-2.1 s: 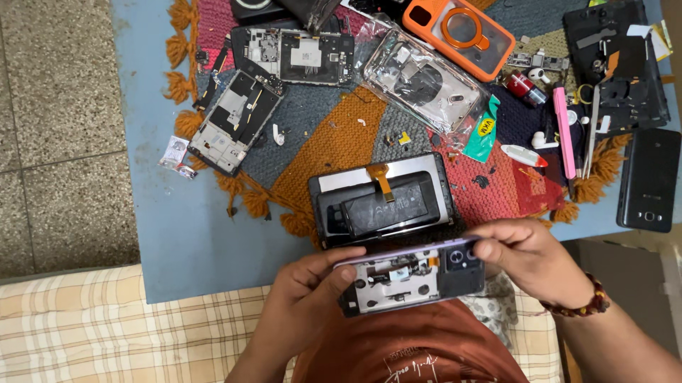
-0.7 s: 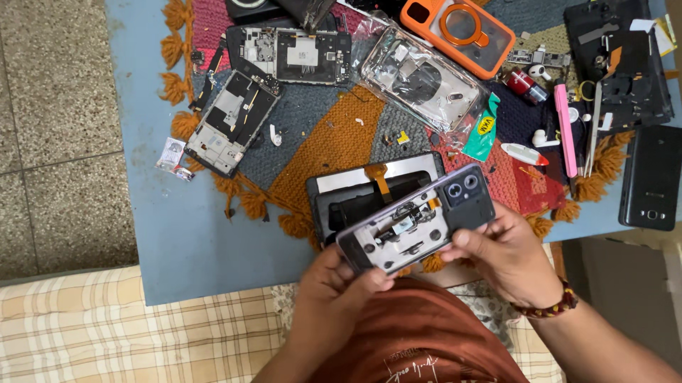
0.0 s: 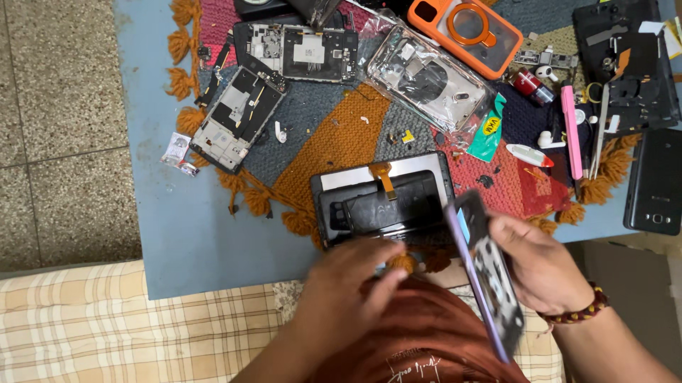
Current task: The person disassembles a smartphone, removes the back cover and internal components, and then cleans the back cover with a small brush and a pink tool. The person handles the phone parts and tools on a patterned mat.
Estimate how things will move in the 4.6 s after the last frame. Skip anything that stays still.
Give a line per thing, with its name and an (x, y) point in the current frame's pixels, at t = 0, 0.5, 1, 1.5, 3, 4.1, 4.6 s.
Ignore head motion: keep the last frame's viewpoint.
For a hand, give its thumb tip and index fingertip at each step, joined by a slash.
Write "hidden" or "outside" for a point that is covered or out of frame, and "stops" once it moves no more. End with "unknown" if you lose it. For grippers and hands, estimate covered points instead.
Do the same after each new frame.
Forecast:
purple phone with exposed internals: (485, 277) (452, 356) (438, 281) (375, 210) (413, 204) (328, 190) (305, 178)
flat black battery: (388, 207) (385, 210) (334, 216) (302, 219) (373, 217) (299, 207) (277, 196)
black tablet panel with orange ribbon cable: (382, 191) (382, 191) (382, 191) (382, 191) (385, 182) (305, 175) (277, 165)
silver phone back housing: (428, 80) (428, 80) (428, 80) (428, 80) (422, 79) (431, 95) (437, 160)
clear plastic bag with green label: (443, 94) (443, 94) (443, 94) (443, 94) (434, 88) (438, 98) (437, 160)
left hand: (404, 273)/(399, 243) (375, 244)/(372, 213) (323, 249)/(315, 222) (296, 258)/(280, 235) (365, 257)/(352, 189) (301, 248)/(274, 171) (293, 242)/(246, 164)
right hand: (498, 226)/(470, 228) outside/(428, 319) (465, 325)/(432, 269) (391, 249)/(378, 207) (435, 137)/(464, 70) (453, 143)/(482, 76) (474, 207)/(485, 138)

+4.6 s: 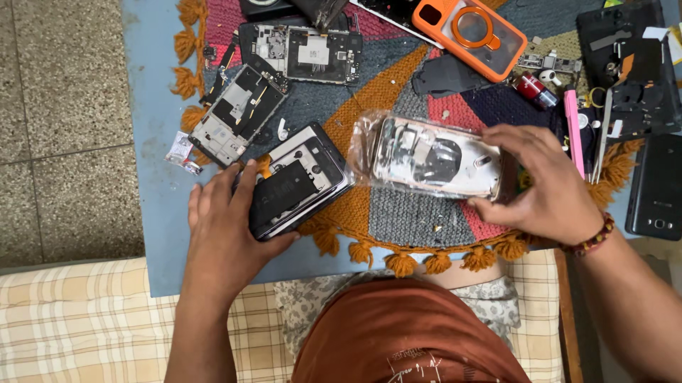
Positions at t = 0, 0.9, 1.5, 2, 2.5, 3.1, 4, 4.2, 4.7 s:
silver phone back housing: (439, 160) (435, 202) (424, 204) (414, 195) (405, 194) (417, 199) stops
clear plastic bag with green label: (439, 160) (440, 201) (442, 198) (461, 177) (547, 119) (545, 75) stops
small black and silver phone module: hidden (416, 192) (403, 198) (394, 193) (386, 192) (403, 194) (409, 194) (414, 194) (426, 208)
left hand: (296, 238)/(252, 160) (362, 227)/(366, 211) (365, 224)/(376, 222) (359, 221)/(370, 219) (352, 217)/(365, 213) (371, 230)/(357, 203) (387, 235)/(379, 206) (388, 236)/(378, 205) (394, 227)/(384, 199)
right hand: (475, 207)/(487, 139) (480, 239)/(480, 181) (497, 205)/(489, 152) (521, 148)/(517, 122) (628, 83)/(633, 69) (539, 144)/(552, 135) (419, 212)/(420, 188) (430, 207)/(429, 186) (439, 216)/(436, 199)

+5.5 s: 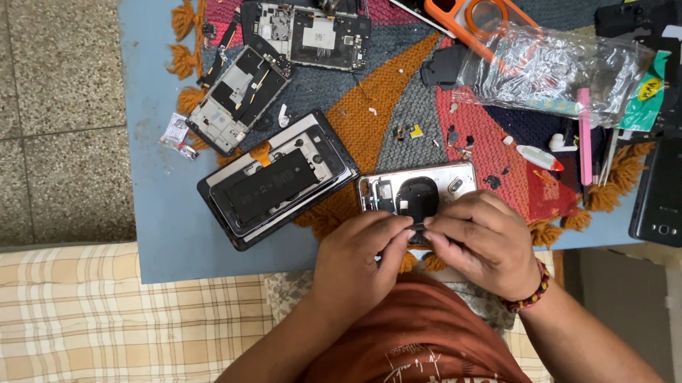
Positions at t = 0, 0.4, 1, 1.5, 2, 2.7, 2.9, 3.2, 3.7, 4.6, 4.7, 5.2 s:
small black and silver phone module: (418, 227) (421, 231) (429, 233) (430, 234) (426, 237) (427, 242) (427, 242) (429, 248) (433, 246) (434, 243) (433, 242) (430, 228)
left hand: (407, 234)/(408, 221) (409, 242)/(413, 227) (410, 248)/(422, 229) (410, 251)/(422, 233) (423, 255)/(421, 217) (434, 265)/(425, 229) (433, 266)/(421, 232) (434, 268)/(423, 243) (434, 273)/(427, 238) (418, 251)/(423, 238) (417, 250)/(422, 242) (415, 245)/(418, 235)
right hand: (428, 238)/(431, 224) (429, 238)/(429, 227) (436, 246)/(445, 236) (434, 251)/(439, 241) (438, 247)/(441, 239) (438, 255)/(440, 241) (439, 256)/(442, 243) (442, 259)/(442, 245) (445, 260)/(447, 246) (437, 252)/(447, 248) (436, 250)/(446, 247) (444, 236)/(453, 224)

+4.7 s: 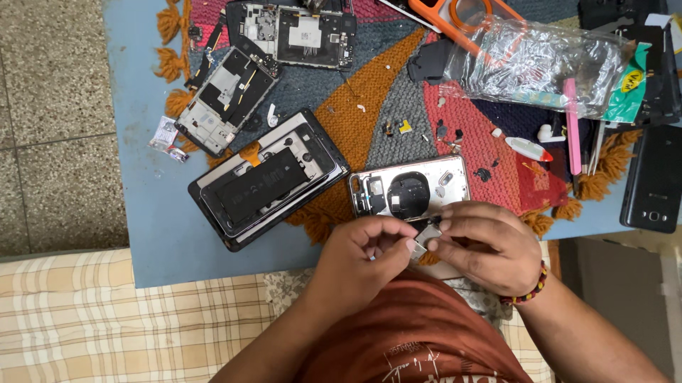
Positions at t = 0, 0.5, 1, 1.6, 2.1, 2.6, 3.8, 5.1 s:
small black and silver phone module: (425, 238) (422, 225) (421, 225) (420, 227) (421, 226) (422, 226) (465, 198) hidden
left hand: (409, 247)/(415, 239) (407, 242)/(410, 232) (409, 242)/(409, 232) (409, 247)/(405, 235) (412, 241)/(408, 230) (412, 246)/(409, 232) (404, 227)/(398, 210) (388, 242)/(382, 215)
right hand: (428, 247)/(437, 243) (436, 232)/(444, 220) (437, 234)/(444, 223) (435, 237)/(442, 228) (436, 234)/(446, 224) (438, 235)/(445, 225) (483, 196)/(480, 175) (501, 180)/(487, 183)

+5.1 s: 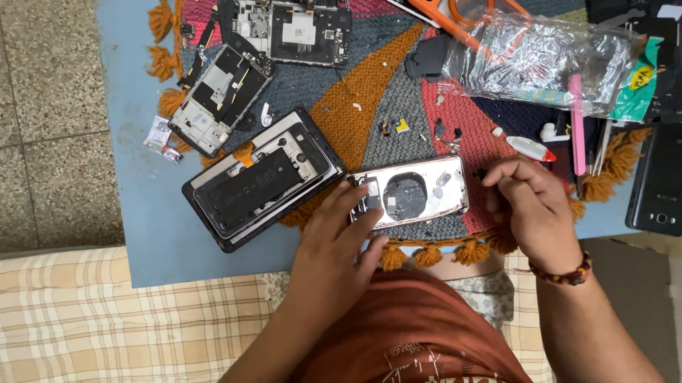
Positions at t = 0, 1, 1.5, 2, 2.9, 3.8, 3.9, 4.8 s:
small black and silver phone module: hidden hidden hidden (455, 187) (461, 183) (457, 174) stops
left hand: (383, 241)/(377, 213) (369, 242)/(365, 218) (379, 242)/(377, 218) (401, 241)/(401, 216) (422, 234)/(421, 199) (421, 231)/(420, 192) stops
right hand: (501, 177)/(487, 180) (448, 196)/(457, 183) (415, 217)/(413, 194) (465, 189)/(458, 173) (470, 175)/(466, 159) (470, 167)/(468, 156) (469, 169)/(468, 157) (448, 180)/(467, 162)

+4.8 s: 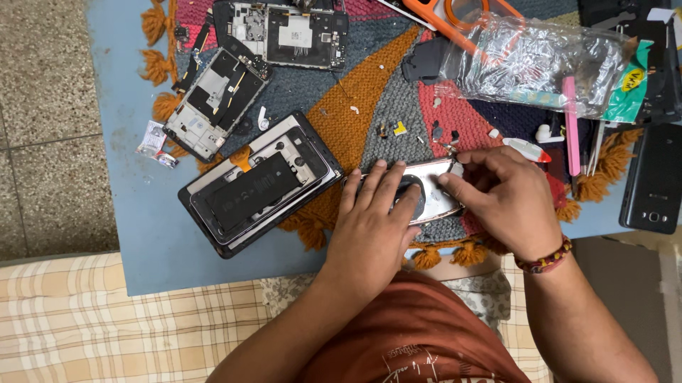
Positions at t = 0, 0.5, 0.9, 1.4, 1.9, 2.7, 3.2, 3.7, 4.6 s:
small black and silver phone module: (454, 171) (449, 174) (452, 176) (469, 172) (466, 176) (473, 183) (464, 168) (455, 181) (452, 178)
right hand: (445, 181)/(463, 162) (436, 197)/(462, 160) (455, 179)/(463, 153) (478, 171)/(472, 151) (466, 185)/(469, 166) (478, 179)/(478, 166) (481, 181)/(484, 162) (444, 203)/(469, 193) (501, 243)/(505, 225)

